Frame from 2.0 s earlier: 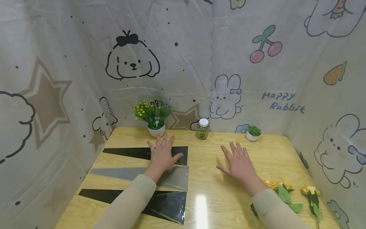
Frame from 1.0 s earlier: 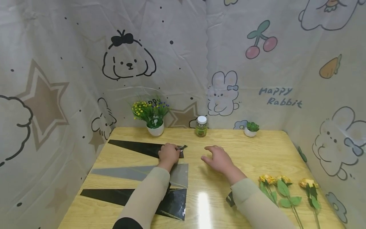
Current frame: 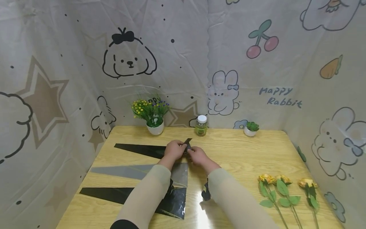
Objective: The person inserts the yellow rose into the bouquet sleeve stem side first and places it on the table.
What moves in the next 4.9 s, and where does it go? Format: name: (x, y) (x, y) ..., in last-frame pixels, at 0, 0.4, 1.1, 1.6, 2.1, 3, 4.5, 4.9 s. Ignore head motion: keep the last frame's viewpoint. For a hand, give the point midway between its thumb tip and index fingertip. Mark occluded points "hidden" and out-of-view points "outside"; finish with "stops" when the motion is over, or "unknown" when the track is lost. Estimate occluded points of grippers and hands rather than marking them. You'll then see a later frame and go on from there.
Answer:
yellow rose: (268, 187) (268, 187) (268, 187) (268, 187) (268, 187) (268, 187) (262, 177) (235, 146)
right hand: (187, 149) (189, 151) (187, 150) (188, 148) (189, 147) (202, 150) (263, 187) (238, 154)

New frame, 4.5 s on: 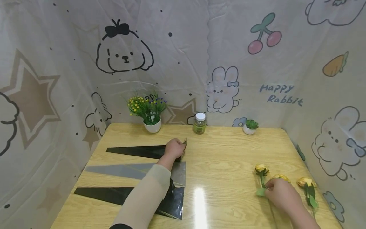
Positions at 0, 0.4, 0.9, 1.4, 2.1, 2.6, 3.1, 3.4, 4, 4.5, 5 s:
black bouquet sleeve: (149, 151) (149, 151) (149, 152) (149, 151) (153, 152) (153, 152) (154, 152) (155, 152) (155, 151) (157, 149) (158, 148)
yellow rose: (262, 179) (236, 147) (235, 118) (212, 120) (207, 128) (210, 128) (210, 129) (209, 127) (205, 131) (201, 135) (199, 137)
left hand: (184, 145) (183, 144) (184, 145) (184, 145) (187, 140) (187, 140) (188, 141) (189, 140) (189, 140) (191, 140) (193, 141)
right hand: (262, 187) (237, 154) (221, 124) (204, 123) (199, 133) (199, 130) (204, 129) (207, 125) (212, 125) (206, 129) (201, 136)

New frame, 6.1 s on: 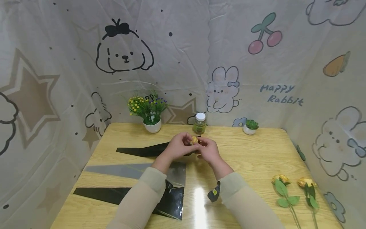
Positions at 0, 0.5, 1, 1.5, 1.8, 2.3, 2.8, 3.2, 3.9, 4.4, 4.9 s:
black bouquet sleeve: (156, 150) (155, 146) (152, 146) (151, 145) (148, 146) (146, 146) (144, 148) (150, 148) stops
gray bouquet sleeve: (137, 170) (137, 170) (137, 170) (137, 170) (137, 170) (137, 170) (137, 170) (148, 171) (146, 174) (150, 169) (150, 168)
yellow rose: (194, 141) (187, 142) (184, 142) (183, 144) (180, 144) (178, 147) (176, 147) stops
left hand: (193, 141) (184, 144) (180, 143) (179, 141) (176, 142) (176, 148) (173, 148) (181, 170) (181, 168) (184, 166) (185, 160)
right hand: (195, 140) (189, 142) (193, 150) (188, 152) (186, 152) (186, 151) (195, 155) (203, 162) (194, 166) (185, 172) (186, 174)

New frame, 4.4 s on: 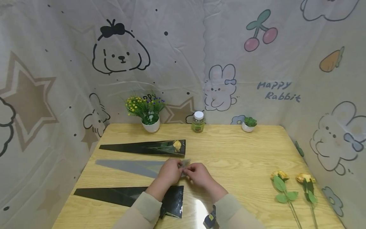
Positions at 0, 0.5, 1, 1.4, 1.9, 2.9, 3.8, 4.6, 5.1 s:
yellow rose: (281, 184) (281, 184) (281, 184) (281, 184) (281, 184) (282, 183) (242, 141) (208, 151) (205, 156)
right hand: (184, 170) (185, 173) (185, 170) (188, 167) (206, 166) (283, 202) (225, 148) (196, 154) (193, 155)

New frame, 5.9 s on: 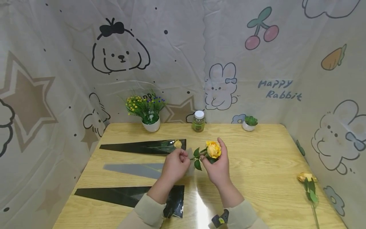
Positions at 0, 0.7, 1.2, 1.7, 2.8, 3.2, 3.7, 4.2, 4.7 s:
gray bouquet sleeve: (149, 170) (148, 171) (147, 170) (147, 168) (141, 164) stops
black bouquet sleeve: (134, 196) (134, 196) (134, 196) (134, 196) (134, 196) (134, 196) (135, 195) (139, 195) (145, 190)
yellow rose: (206, 153) (199, 154) (195, 155) (191, 156) (175, 165) stops
left hand: (187, 156) (187, 154) (189, 153) (190, 152) (174, 163) (177, 175) (176, 191) (184, 182) (187, 174)
right hand: (208, 146) (203, 147) (196, 154) (192, 158) (184, 167) (196, 171) (193, 179) (184, 185) (189, 183)

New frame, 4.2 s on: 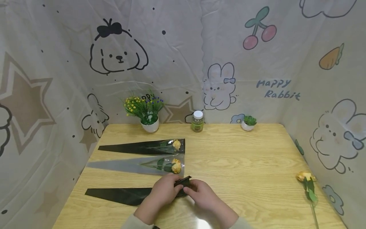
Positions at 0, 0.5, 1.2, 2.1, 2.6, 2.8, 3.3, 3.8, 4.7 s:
black bouquet sleeve: (137, 196) (143, 191) (143, 192) (140, 201) (141, 200) (141, 199) (142, 195) stops
yellow rose: (309, 186) (309, 186) (309, 186) (309, 186) (309, 186) (309, 186) (307, 181) (293, 173) (261, 154)
left hand: (183, 183) (186, 175) (186, 175) (183, 178) (186, 179) (186, 180) (187, 182) (186, 182) (184, 179)
right hand: (183, 185) (188, 184) (187, 186) (190, 178) (234, 169) (264, 168) (302, 183) unknown

